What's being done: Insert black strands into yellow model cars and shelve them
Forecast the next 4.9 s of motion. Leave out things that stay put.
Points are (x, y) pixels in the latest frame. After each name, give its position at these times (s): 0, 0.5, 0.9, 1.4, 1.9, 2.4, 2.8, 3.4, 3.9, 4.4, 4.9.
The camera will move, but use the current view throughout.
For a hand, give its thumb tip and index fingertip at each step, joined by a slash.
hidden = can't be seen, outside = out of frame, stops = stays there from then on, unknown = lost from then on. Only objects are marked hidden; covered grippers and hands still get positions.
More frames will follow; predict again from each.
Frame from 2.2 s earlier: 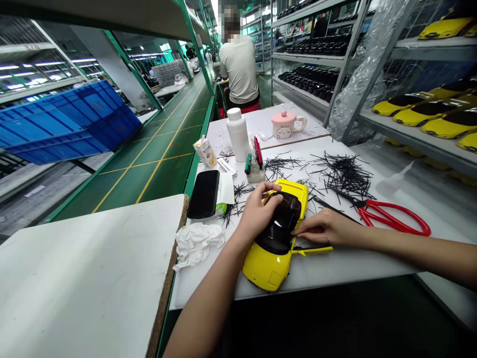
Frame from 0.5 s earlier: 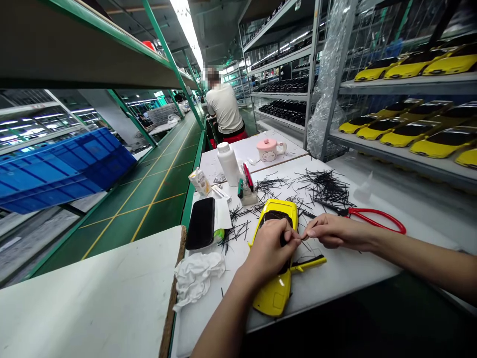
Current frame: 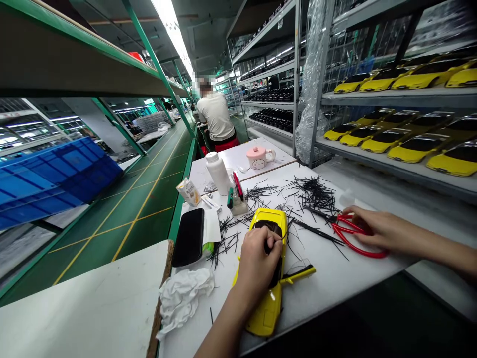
red-handled scissors: (346, 229) (341, 254) (338, 254) (338, 253) (339, 254) (351, 229) stops
small translucent glue bottle: (347, 199) (347, 199) (347, 199) (347, 199) (347, 199) (349, 199) (327, 189) (293, 235) (293, 234) (335, 221) (345, 207)
thin black strand: (284, 239) (284, 239) (283, 240) (284, 242) (284, 243) (280, 240) (277, 237) (276, 242) (276, 243) (275, 243) (282, 244)
left hand: (278, 244)/(270, 250) (277, 242)/(265, 247) (277, 242)/(264, 247) (278, 244)/(263, 246) (279, 245)/(264, 246) (274, 241)/(263, 246) (270, 240)/(260, 244) (272, 244)/(260, 245) (272, 243)/(262, 245) (271, 242)/(261, 245) (275, 243)/(271, 251)
right hand: (358, 229)/(344, 216) (343, 263)/(331, 242) (338, 262)/(328, 245) (344, 261)/(332, 245) (350, 260)/(334, 243) (353, 206)/(356, 198) (322, 195)/(319, 186) (278, 233)/(286, 244) (278, 233)/(285, 244) (310, 213)/(309, 222) unknown

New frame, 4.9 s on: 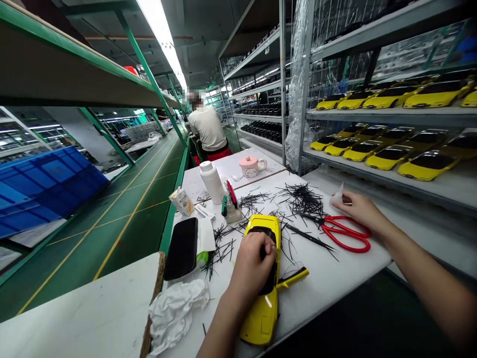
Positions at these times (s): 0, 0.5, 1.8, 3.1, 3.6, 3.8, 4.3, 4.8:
black tweezers: (309, 238) (311, 229) (311, 228) (297, 240) (293, 243) stops
thin black strand: (277, 249) (282, 248) (282, 247) (281, 263) stops
left hand: (270, 248)/(267, 255) (277, 251)/(270, 258) (277, 250)/(263, 257) (262, 243)/(258, 247) stops

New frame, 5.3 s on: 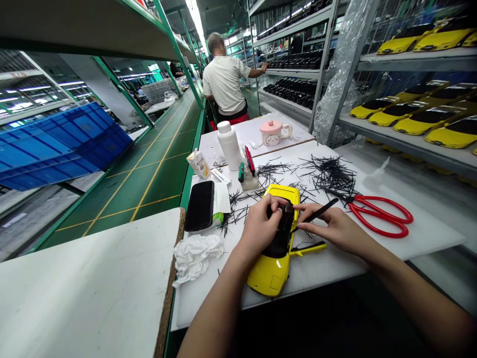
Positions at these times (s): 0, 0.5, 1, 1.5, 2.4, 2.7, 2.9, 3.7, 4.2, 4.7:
black tweezers: (317, 213) (318, 213) (317, 214) (307, 218) (329, 231) (320, 243) (317, 241) (346, 218) (353, 262) (353, 262)
thin applicator stick: hidden hidden hidden hidden hidden hidden hidden hidden (248, 167) (269, 148)
left hand: (277, 212)/(274, 213) (277, 212)/(274, 214) (277, 212)/(274, 214) (278, 212)/(275, 213) (279, 213)/(275, 214) (278, 215)/(274, 213) (277, 215)/(273, 213) (277, 213)/(272, 211) (274, 217)/(273, 214) (280, 219)/(289, 213)
right hand: (299, 227)/(299, 225) (299, 227)/(299, 225) (298, 226)/(299, 224) (294, 226)/(293, 229) (320, 229)/(319, 228) (315, 229)/(307, 235) (314, 233)/(307, 238) (336, 204)/(324, 204) (248, 174)/(247, 168) (268, 135)/(273, 146)

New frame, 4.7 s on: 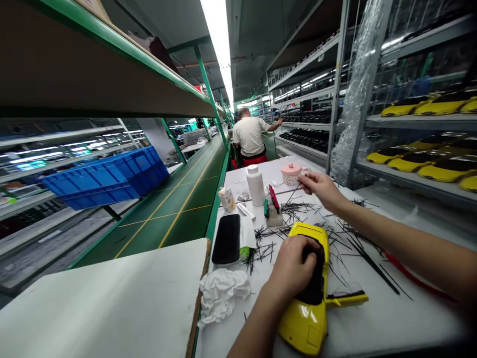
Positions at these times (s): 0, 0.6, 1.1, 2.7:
thin applicator stick: (297, 186) (351, 238) (337, 248) hidden
left hand: (313, 256)/(322, 251) (316, 251)/(325, 246) (316, 250)/(326, 247) (304, 247)/(302, 234)
right hand: (296, 176)/(300, 184) (354, 231)/(353, 240) (338, 239)/(344, 251) unknown

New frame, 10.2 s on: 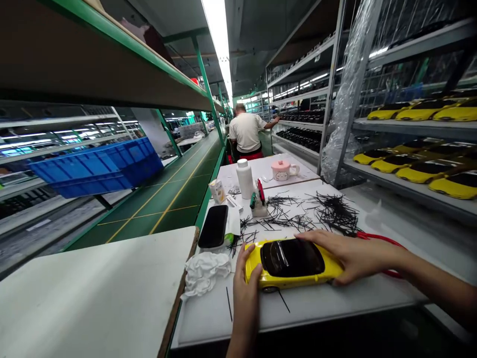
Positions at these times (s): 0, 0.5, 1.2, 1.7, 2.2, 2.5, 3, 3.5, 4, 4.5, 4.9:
yellow model car: (293, 262) (293, 258) (299, 261) (300, 258) (305, 259) (304, 254) (302, 254) (305, 253) (305, 252) (305, 250) (299, 248)
black tweezers: (342, 241) (342, 241) (342, 241) (347, 253) (378, 237) (354, 262) (325, 240) (316, 218) (342, 205) (344, 226) (328, 224)
left hand: (258, 263)/(254, 248) (260, 262)/(256, 249) (255, 262)/(251, 249) (256, 262)/(253, 249) (257, 263)/(267, 255) (258, 255)/(266, 240) (260, 247)/(267, 239) (278, 265)/(284, 255) (293, 261)/(298, 261) (301, 257)/(303, 246) (301, 251)/(302, 239)
right hand: (339, 283)/(298, 237) (318, 278)/(305, 248) (292, 231)/(292, 234) (343, 239)/(331, 242) (368, 237)/(355, 240) (340, 279)/(321, 276) (317, 262)/(305, 260) (313, 245)/(312, 245) (343, 222)/(339, 224) (340, 235)/(341, 237) (316, 214)/(314, 217)

